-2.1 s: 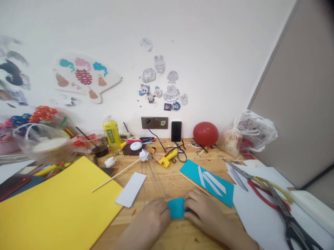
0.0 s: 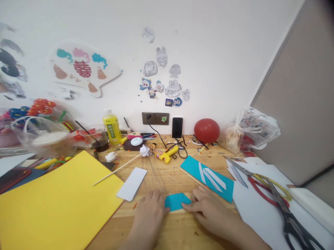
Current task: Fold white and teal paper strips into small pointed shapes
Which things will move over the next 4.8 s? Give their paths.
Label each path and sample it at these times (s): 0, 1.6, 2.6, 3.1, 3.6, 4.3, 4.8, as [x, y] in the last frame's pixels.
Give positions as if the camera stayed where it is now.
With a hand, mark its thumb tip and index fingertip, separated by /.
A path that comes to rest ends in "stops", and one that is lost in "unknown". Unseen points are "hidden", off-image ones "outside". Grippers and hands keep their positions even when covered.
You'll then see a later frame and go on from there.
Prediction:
teal paper strip: [176, 202] [184, 209] [178, 206] [178, 205] [178, 201] stops
left hand: [164, 205]/[163, 204] [177, 218]/[182, 213] [171, 205]/[173, 202] [174, 207]/[169, 209] unknown
right hand: [190, 205]/[185, 213] [196, 202]/[182, 195] [186, 208]/[186, 210] [186, 207]/[185, 207] [189, 199]/[189, 204] [191, 198]/[187, 200] [187, 198]/[185, 199]

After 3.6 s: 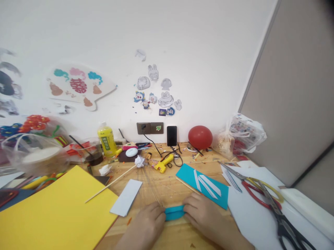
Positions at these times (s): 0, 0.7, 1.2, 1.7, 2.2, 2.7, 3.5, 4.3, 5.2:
teal paper strip: [174, 212] [175, 212] [175, 211] [174, 212] [174, 209] [173, 209] [173, 210] [171, 207] [168, 208]
right hand: [185, 210]/[185, 215] [187, 209]/[183, 211] [184, 209]/[181, 210] [184, 212]/[182, 215] [185, 210]/[184, 215] [185, 208]/[186, 210] [181, 211]/[173, 211] [178, 213]/[171, 211] [179, 217]/[171, 215]

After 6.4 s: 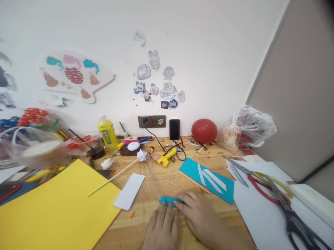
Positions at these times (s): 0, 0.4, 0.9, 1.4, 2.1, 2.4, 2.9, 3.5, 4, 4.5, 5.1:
teal paper strip: [172, 201] [171, 202] [171, 203] [171, 203] [175, 204] [176, 204] [176, 209] [176, 211] [177, 212] [176, 216] [175, 215]
left hand: [175, 225]/[177, 213] [162, 215]/[168, 204] [163, 203]/[165, 211] [161, 203]/[163, 210] [161, 205]/[168, 194] [160, 205]/[168, 199] [171, 218]/[176, 214] [175, 224]/[176, 213] [171, 220]/[175, 213] [170, 219]/[172, 215] [170, 216]/[175, 216]
right hand: [184, 211]/[173, 204] [184, 211]/[173, 204] [182, 211]/[173, 204] [180, 212]/[171, 203] [185, 210]/[180, 208] [191, 208]/[186, 210] [184, 206]/[180, 208] [183, 209]/[181, 213] [185, 213]/[182, 212] [189, 216]/[181, 210] [188, 214]/[182, 214]

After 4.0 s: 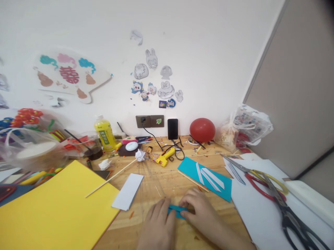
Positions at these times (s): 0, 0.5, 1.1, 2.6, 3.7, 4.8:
teal paper strip: [175, 210] [174, 215] [173, 214] [177, 211] [177, 218] [178, 220]
left hand: [170, 219]/[174, 211] [168, 218]/[170, 214] [169, 215]/[174, 215] [175, 208]/[176, 221] [179, 216]/[178, 224] [178, 216]/[176, 225]
right hand: [183, 211]/[181, 210] [187, 214]/[180, 209] [187, 213]/[180, 213] [184, 214]/[179, 210] [181, 221]/[180, 222] [180, 214]/[179, 220]

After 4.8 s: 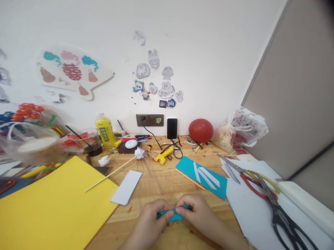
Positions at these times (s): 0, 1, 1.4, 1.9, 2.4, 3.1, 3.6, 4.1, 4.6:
teal paper strip: [174, 215] [174, 210] [173, 210] [176, 209] [176, 206] [177, 196] [175, 206] [174, 216] [175, 203]
left hand: [174, 211]/[173, 221] [180, 213]/[174, 227] [175, 208]/[171, 221] [176, 211]/[178, 231] [170, 209]/[167, 226] [169, 201]/[166, 211] [167, 207]/[166, 223] [171, 218]/[171, 228] [166, 205]/[156, 215]
right hand: [177, 210]/[176, 216] [179, 209]/[174, 200] [176, 218]/[173, 214] [179, 209]/[177, 202] [181, 202]/[180, 204] [185, 196]/[184, 199] [183, 201]/[181, 209] [178, 215]/[175, 222] [186, 199]/[188, 209]

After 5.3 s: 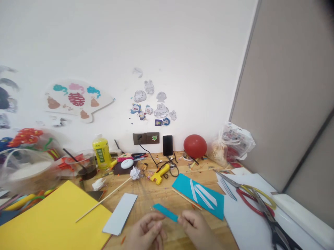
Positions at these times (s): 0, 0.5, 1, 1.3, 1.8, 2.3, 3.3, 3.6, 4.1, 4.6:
teal paper strip: [167, 212] [162, 232] [165, 233] [167, 234] [162, 226] [163, 225] [166, 226] [168, 229] stops
folded white paper strip: [208, 194] [204, 192] [187, 194] [169, 217] [161, 214] [163, 217] [162, 230] stops
folded white paper strip: [204, 197] [204, 197] [204, 197] [204, 197] [204, 197] [204, 197] [204, 197] [204, 197] [204, 197] [193, 195]
left hand: [162, 220]/[163, 225] [164, 223]/[166, 237] unknown
right hand: [175, 220]/[188, 233] [210, 192]/[207, 192] [194, 201]/[195, 205] [176, 222]/[177, 227] [175, 233]/[176, 234] [175, 237]/[175, 240] [170, 244]/[161, 221] outside/[159, 225] [182, 227]/[177, 210] [198, 200]/[193, 195]

